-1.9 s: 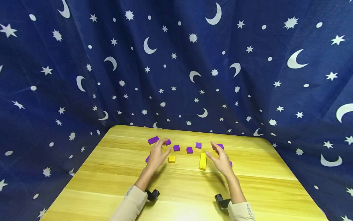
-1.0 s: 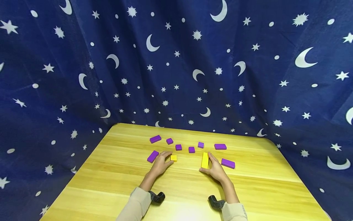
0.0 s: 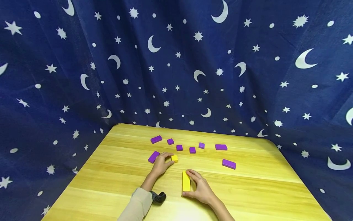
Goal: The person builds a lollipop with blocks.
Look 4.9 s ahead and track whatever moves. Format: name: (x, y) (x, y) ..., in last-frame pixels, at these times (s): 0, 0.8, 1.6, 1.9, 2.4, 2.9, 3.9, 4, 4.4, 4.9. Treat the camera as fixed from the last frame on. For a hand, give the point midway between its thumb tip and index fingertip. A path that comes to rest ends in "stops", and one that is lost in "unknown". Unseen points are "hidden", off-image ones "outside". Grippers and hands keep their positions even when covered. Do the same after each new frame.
small yellow square block: (174, 158) (175, 159) (179, 159) (184, 161) (185, 164) stops
left hand: (177, 160) (178, 159) (182, 160) (186, 162) (188, 165) (187, 164) (188, 164) (187, 164) (186, 162) (185, 162)
right hand: (188, 184) (189, 184) (188, 181) (190, 179) (189, 181) (189, 181) (189, 181) (189, 180) (191, 175) (189, 175)

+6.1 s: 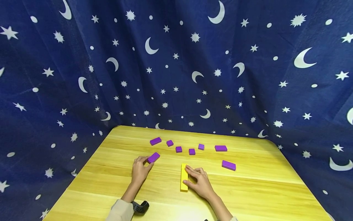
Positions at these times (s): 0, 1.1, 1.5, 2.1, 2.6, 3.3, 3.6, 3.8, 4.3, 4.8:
purple rectangular block: (153, 158) (176, 158) (184, 160) stops
left hand: (155, 162) (176, 160) (184, 161) (184, 162) (185, 162) (184, 159) (180, 150) (180, 148) (182, 149) (185, 152)

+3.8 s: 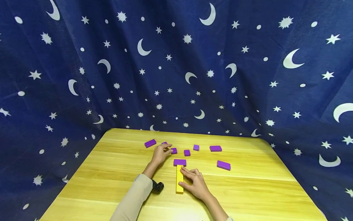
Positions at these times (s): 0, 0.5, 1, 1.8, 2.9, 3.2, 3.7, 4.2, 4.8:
small purple square block: (174, 150) (174, 151) (177, 152) (182, 157) stops
left hand: (175, 149) (177, 151) (180, 153) (185, 157) (186, 157) (186, 157) (172, 145) (167, 146) (169, 146)

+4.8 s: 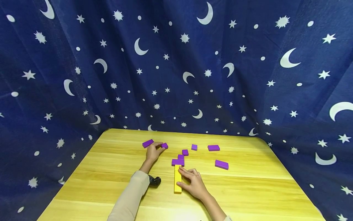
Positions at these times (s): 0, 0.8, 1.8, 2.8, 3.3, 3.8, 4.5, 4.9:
small purple square block: (164, 145) (171, 155) (175, 156) stops
purple rectangular block: (148, 143) (148, 143) (148, 143) (148, 143) (148, 143) (149, 143) (160, 154) (161, 154)
left hand: (167, 146) (173, 157) (176, 156) (169, 148) (150, 143) (149, 145) (163, 157) (163, 154)

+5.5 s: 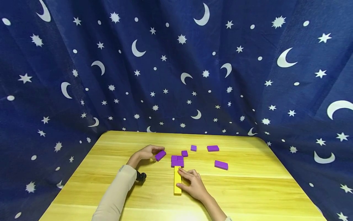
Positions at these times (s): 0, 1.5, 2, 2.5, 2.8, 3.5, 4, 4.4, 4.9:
purple rectangular block: (161, 155) (165, 157) (167, 156) stops
left hand: (163, 156) (167, 158) (170, 157) stops

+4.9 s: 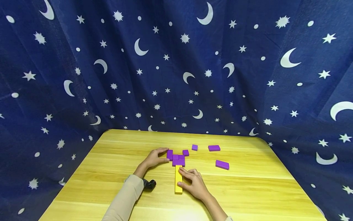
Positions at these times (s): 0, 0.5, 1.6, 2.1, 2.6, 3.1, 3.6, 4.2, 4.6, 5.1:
small purple square block: (186, 153) (186, 153) (186, 153) (183, 151) (176, 152) stops
right hand: (182, 179) (191, 164) (191, 154) (189, 152) (181, 152) (180, 153) (180, 154) (180, 153) (185, 148) (199, 147)

